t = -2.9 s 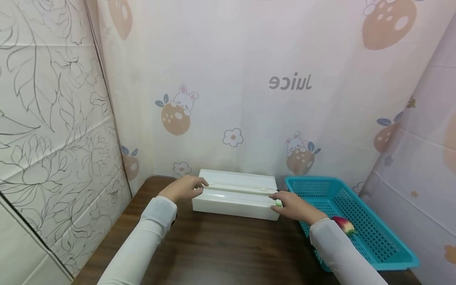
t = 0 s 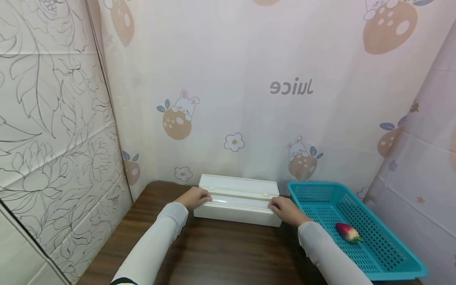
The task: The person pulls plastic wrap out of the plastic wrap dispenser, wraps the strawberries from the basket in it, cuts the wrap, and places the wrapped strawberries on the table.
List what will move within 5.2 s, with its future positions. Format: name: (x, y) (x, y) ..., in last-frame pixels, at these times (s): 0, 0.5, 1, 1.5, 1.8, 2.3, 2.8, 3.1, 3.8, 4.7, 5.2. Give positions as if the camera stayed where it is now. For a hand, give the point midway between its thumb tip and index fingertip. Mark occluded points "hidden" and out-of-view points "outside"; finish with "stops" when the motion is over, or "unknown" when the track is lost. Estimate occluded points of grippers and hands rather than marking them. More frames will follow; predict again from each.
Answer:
clear plastic wrap sheet: (239, 203) (240, 201) (240, 202) (239, 201) (239, 202) (240, 199) (240, 197) (240, 195) (240, 192) stops
left hand: (217, 202) (218, 197) (218, 199) (216, 198) (216, 197) (216, 193) (215, 189) (214, 188) (214, 181) (214, 176) (213, 174)
right hand: (277, 209) (278, 205) (277, 207) (278, 206) (278, 206) (280, 200) (283, 196) (283, 194) (285, 187) (287, 183) (289, 181)

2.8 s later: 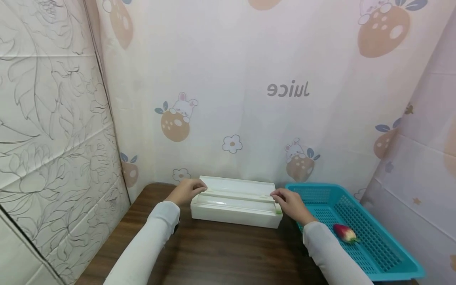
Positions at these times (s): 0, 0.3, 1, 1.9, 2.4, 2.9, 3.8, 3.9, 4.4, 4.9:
clear plastic wrap sheet: (238, 198) (238, 196) (238, 193) (238, 191) (239, 190) (239, 189) (240, 185) (240, 185) (240, 183) (241, 180)
left hand: (213, 191) (212, 189) (212, 183) (212, 178) (211, 176) (210, 174) (210, 166) (210, 166) (210, 162) (209, 157)
right hand: (280, 197) (281, 195) (282, 189) (285, 184) (286, 182) (287, 180) (291, 173) (291, 173) (293, 170) (294, 166)

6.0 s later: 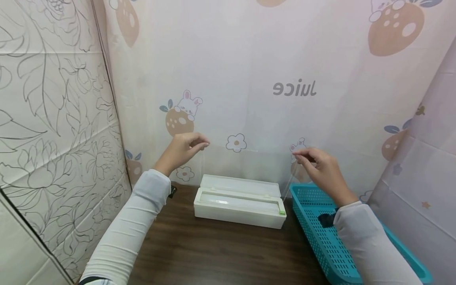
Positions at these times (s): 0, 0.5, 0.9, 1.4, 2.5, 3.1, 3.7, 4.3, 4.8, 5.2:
clear plastic wrap sheet: (247, 173) (246, 170) (246, 169) (246, 171) (246, 178) (246, 187) (244, 200) (241, 218) (239, 229) (240, 235)
left hand: (214, 145) (213, 139) (212, 138) (211, 140) (210, 153) (209, 166) (207, 185) (205, 205) (203, 223) (205, 238)
right hand: (304, 157) (305, 151) (306, 149) (309, 152) (311, 164) (313, 174) (310, 195) (300, 224) (296, 239) (292, 250)

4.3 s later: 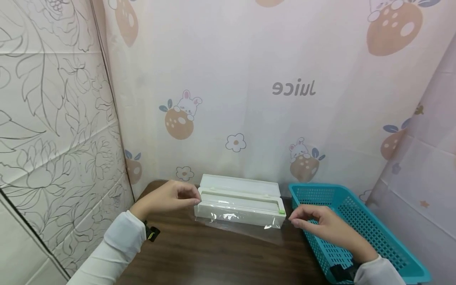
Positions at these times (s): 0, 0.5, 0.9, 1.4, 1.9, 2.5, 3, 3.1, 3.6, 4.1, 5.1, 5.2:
clear plastic wrap sheet: (241, 218) (239, 229) (239, 234) (238, 244) (236, 252) stops
left hand: (204, 205) (203, 223) (205, 238) (203, 261) (201, 272) (200, 277) (199, 274) (199, 273) (205, 250) (211, 242) (213, 245) (214, 245)
right hand: (299, 223) (296, 238) (292, 249) (290, 271) outside outside outside outside (279, 277) (283, 271) (308, 235) (311, 232)

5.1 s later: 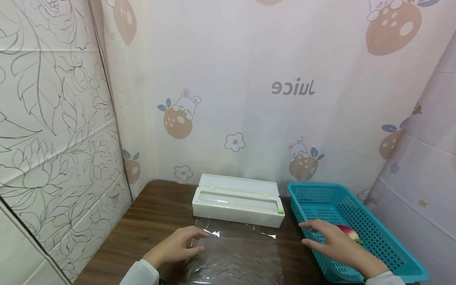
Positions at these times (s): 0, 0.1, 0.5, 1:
left hand: (213, 245) (213, 245) (217, 250) (220, 253)
right hand: (308, 234) (311, 232) (326, 222) (334, 216)

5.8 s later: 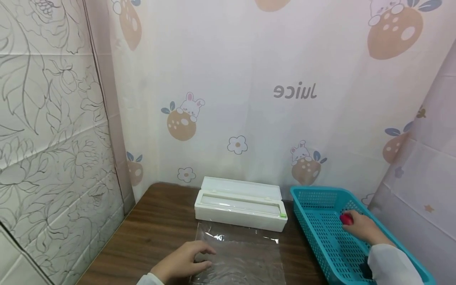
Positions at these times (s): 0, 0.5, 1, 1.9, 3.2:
red and white strawberry: (348, 219) (342, 214) (327, 211) (298, 219) (255, 253)
left hand: (219, 262) (214, 256) (209, 251) (204, 245) (197, 243)
right hand: (352, 221) (344, 214) (329, 212) (297, 220) (256, 254)

